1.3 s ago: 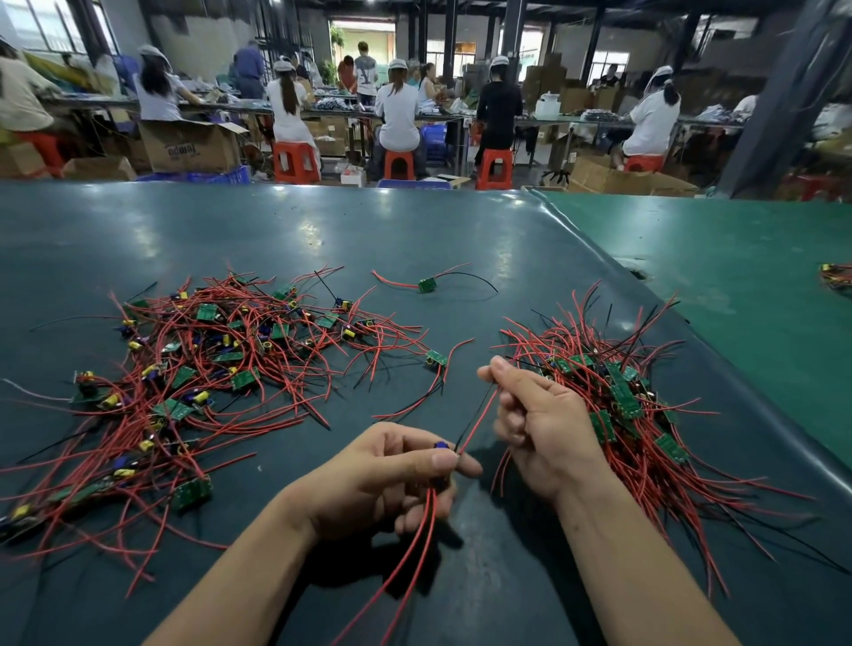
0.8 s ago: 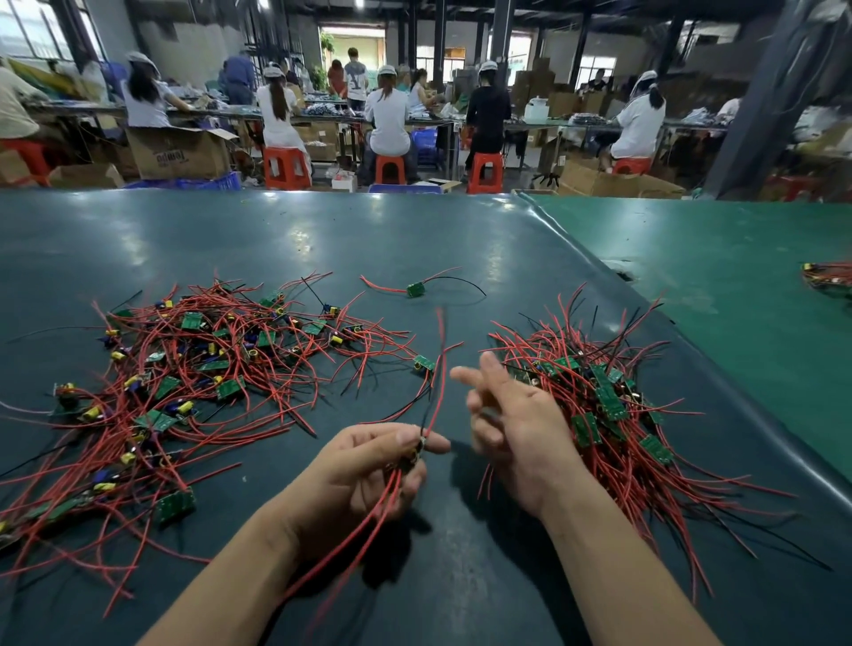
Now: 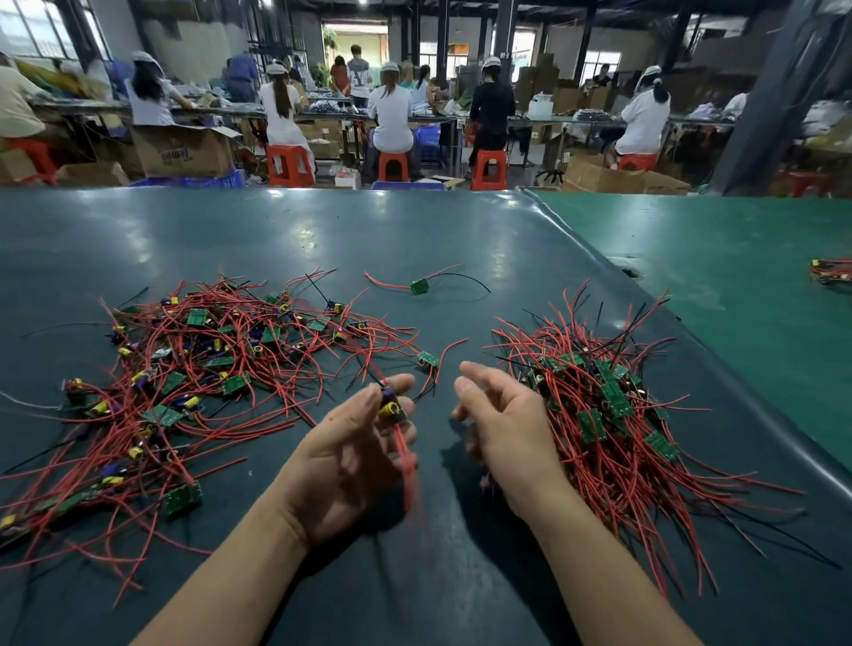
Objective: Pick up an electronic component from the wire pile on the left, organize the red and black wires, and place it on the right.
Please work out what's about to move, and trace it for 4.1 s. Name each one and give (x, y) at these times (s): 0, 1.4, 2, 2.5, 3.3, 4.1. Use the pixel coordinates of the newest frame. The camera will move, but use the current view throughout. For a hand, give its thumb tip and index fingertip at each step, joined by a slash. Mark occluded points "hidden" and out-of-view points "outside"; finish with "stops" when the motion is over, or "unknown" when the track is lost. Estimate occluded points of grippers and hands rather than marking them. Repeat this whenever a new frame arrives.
small green circuit board with red and black wires: (389, 406) (423, 402) (417, 408) (407, 404) (401, 411) (402, 410)
left hand: (382, 400)/(415, 386) (418, 416)/(418, 399) (418, 414)/(395, 426) (403, 394)/(405, 417) (403, 399)/(381, 421) (409, 394)/(378, 420)
right hand: (458, 382)/(453, 368) (436, 382)/(424, 404) (489, 353)/(472, 367) (424, 387)/(409, 395) (497, 352)/(477, 371) (452, 364)/(443, 396)

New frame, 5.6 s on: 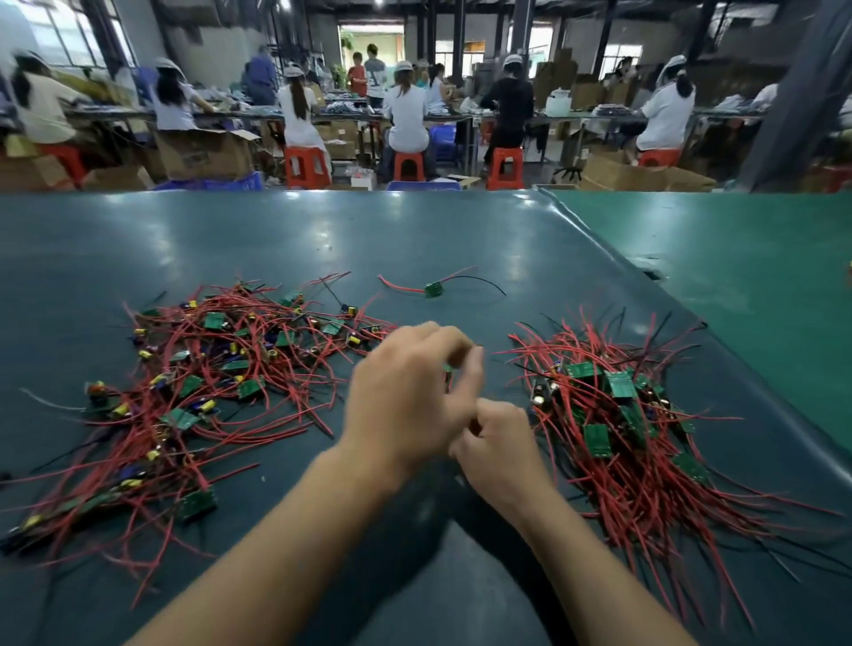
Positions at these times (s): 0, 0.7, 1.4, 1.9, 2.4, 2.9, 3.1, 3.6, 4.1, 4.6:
small green circuit board with red and black wires: hidden hidden (500, 366) (451, 371) (395, 423) (359, 397) (381, 410) (404, 451) (390, 471) (342, 395)
left hand: (478, 352)/(468, 362) (253, 298)/(260, 290) (459, 410)/(454, 423) (414, 370)/(438, 402) (422, 382)/(413, 426) (379, 363)/(433, 376) (398, 373)/(442, 401) (432, 407)/(445, 453) (424, 430)/(413, 482) (388, 379)/(401, 381)
right hand: (435, 410)/(454, 445) (435, 406)/(438, 441) (461, 387)/(453, 382) (466, 426)/(443, 422) (441, 426)/(429, 435) (459, 380)/(430, 397) (448, 399)/(425, 393) (474, 379)/(454, 389) (549, 347)/(523, 359) (416, 419)/(409, 393)

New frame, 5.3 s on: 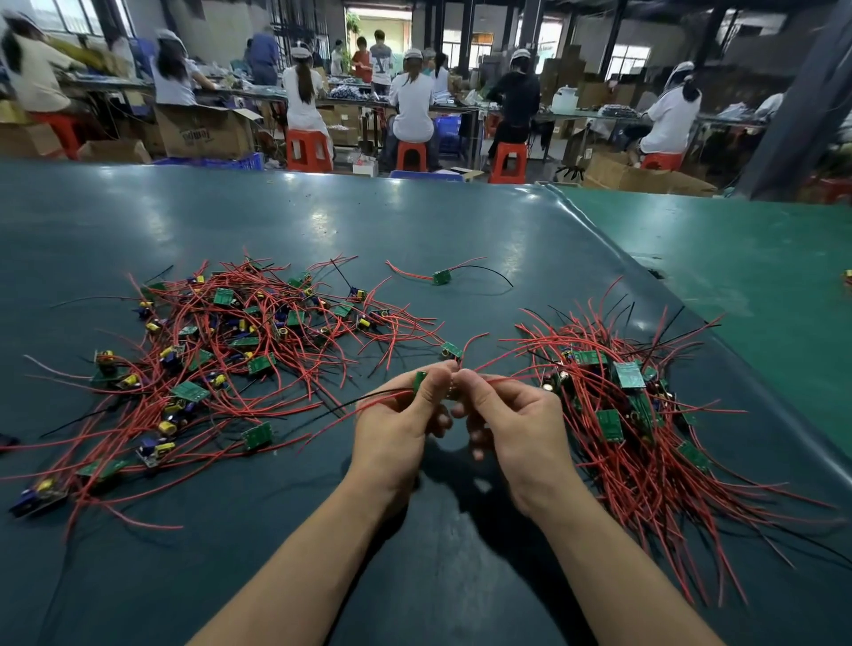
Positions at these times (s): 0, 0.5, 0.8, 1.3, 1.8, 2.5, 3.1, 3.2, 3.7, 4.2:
small green circuit board with red and black wires: (426, 382) (417, 383) (406, 377) (447, 387) (603, 379) stops
left hand: (451, 371)/(460, 363) (447, 368)/(455, 375) (423, 357)/(433, 370) (444, 363)/(470, 376) (457, 382)/(458, 414) (295, 360)/(301, 347) (511, 428)/(513, 411) (502, 423)/(487, 440) (429, 350)/(451, 394) (407, 347)/(444, 346)
right hand: (457, 377)/(446, 384) (507, 351)/(497, 365) (558, 333)/(543, 344) (429, 399)/(419, 423) (595, 339)/(554, 353) (512, 349)/(478, 385) (458, 398)/(449, 385) (485, 365)/(480, 364) (474, 371)/(469, 372) (478, 369)/(475, 369)

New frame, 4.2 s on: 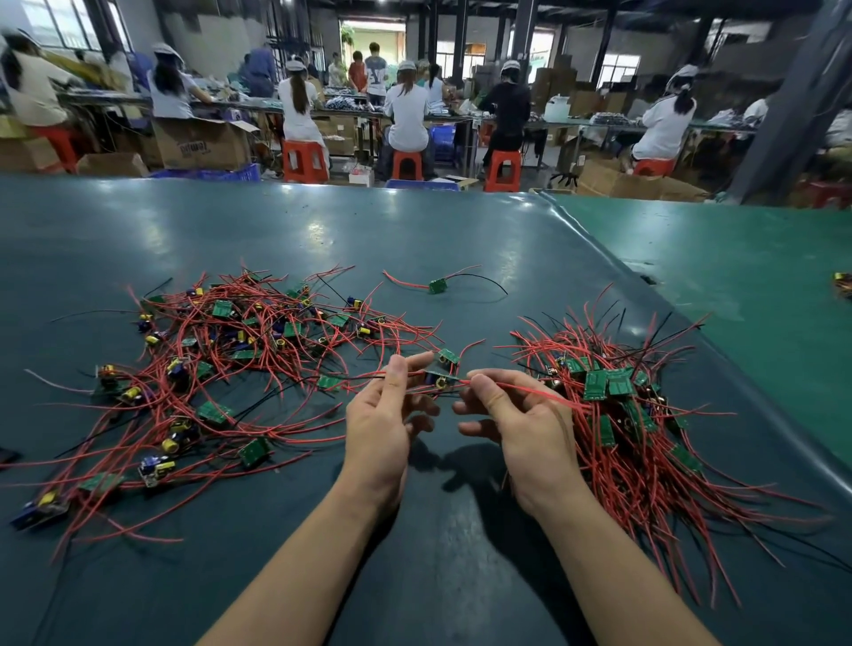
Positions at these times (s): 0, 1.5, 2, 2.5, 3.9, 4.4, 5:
small green circuit board with red and black wires: (438, 380) (444, 395) (443, 428) (429, 457) (416, 422) (428, 381) (454, 391)
left hand: (403, 357)/(440, 356) (450, 400)/(449, 418) (469, 411)/(458, 441) (457, 441)/(430, 461) (439, 393)/(431, 437) (436, 399)/(443, 367) (464, 411)/(455, 375)
right hand: (473, 378)/(470, 377) (456, 383)/(436, 389) (457, 388)/(443, 396) (505, 357)/(509, 389) (545, 349)/(518, 353) (454, 383)/(440, 396) (474, 374)/(459, 385)

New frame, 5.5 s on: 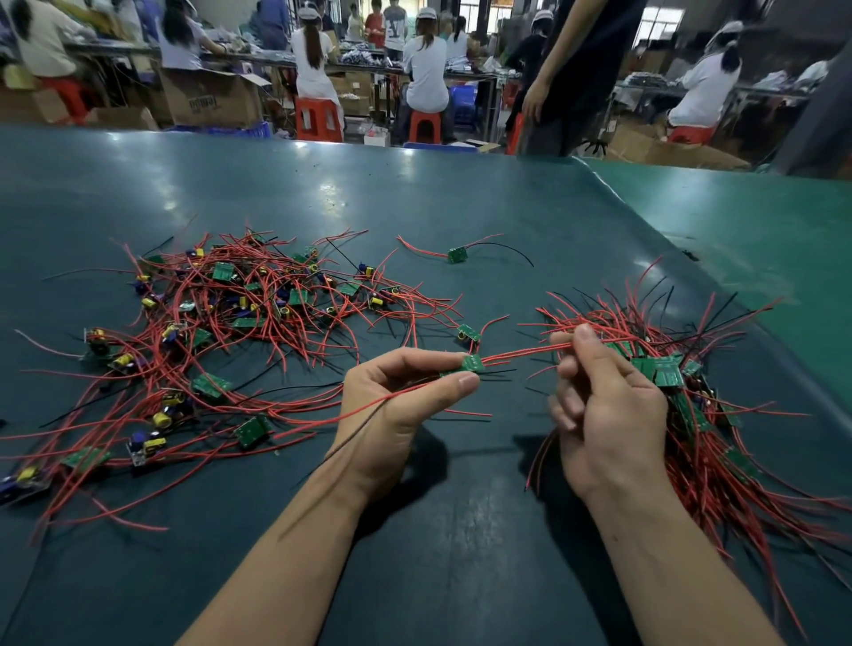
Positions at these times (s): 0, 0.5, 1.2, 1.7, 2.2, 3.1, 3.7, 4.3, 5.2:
small green circuit board with red and black wires: (470, 365) (465, 366) (475, 380) (667, 358) stops
small green circuit board with red and black wires: (354, 389) (354, 389) (354, 389) (357, 375) (361, 362) (443, 358) (467, 379) (476, 394) (475, 386)
left hand: (479, 387)/(467, 360) (456, 391)/(463, 366) (478, 359)/(457, 390) (415, 337)/(419, 376) (362, 362)/(359, 346) (452, 370)/(456, 360) (487, 387)/(483, 390) (480, 402)/(456, 421) (479, 391)/(465, 417)
right hand: (576, 326)/(555, 340) (602, 325)/(570, 342) (443, 388)/(437, 414) (639, 331)/(561, 357) (591, 330)/(533, 375) (470, 382)/(459, 380) (496, 357)/(473, 371) (523, 344)/(511, 363) (486, 363)/(466, 381)

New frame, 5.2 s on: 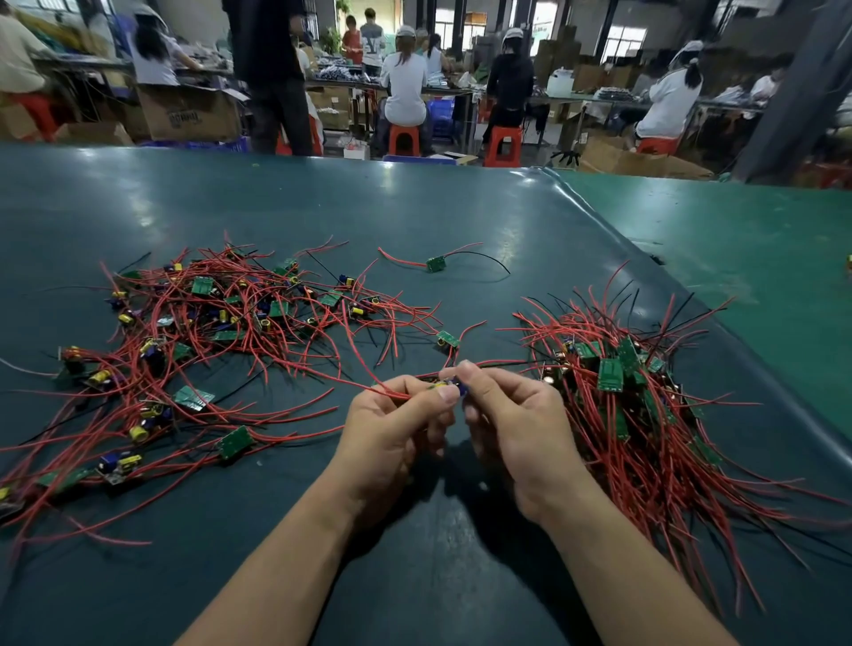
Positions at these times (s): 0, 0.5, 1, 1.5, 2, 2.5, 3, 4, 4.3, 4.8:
small green circuit board with red and black wires: (451, 388) (432, 387) (411, 380) (411, 375) (446, 369) (452, 378) (468, 397) (447, 385) (462, 394) (425, 361)
left hand: (456, 392)/(443, 418) (440, 396)/(410, 412) (426, 377)/(400, 384) (414, 372)/(393, 381) (451, 381)/(436, 367) (446, 386)/(430, 392) (470, 399)/(445, 416) (444, 388)/(425, 409) (461, 395)/(436, 416) (441, 367)/(423, 351)
right hand: (463, 366)/(444, 384) (562, 331)/(541, 339) (504, 347)/(486, 347) (431, 409)/(429, 341) (455, 370)/(447, 360) (466, 373)/(455, 382) (568, 322)/(555, 341) (463, 371)/(434, 374) (567, 325)/(547, 332) (640, 310)/(544, 317)

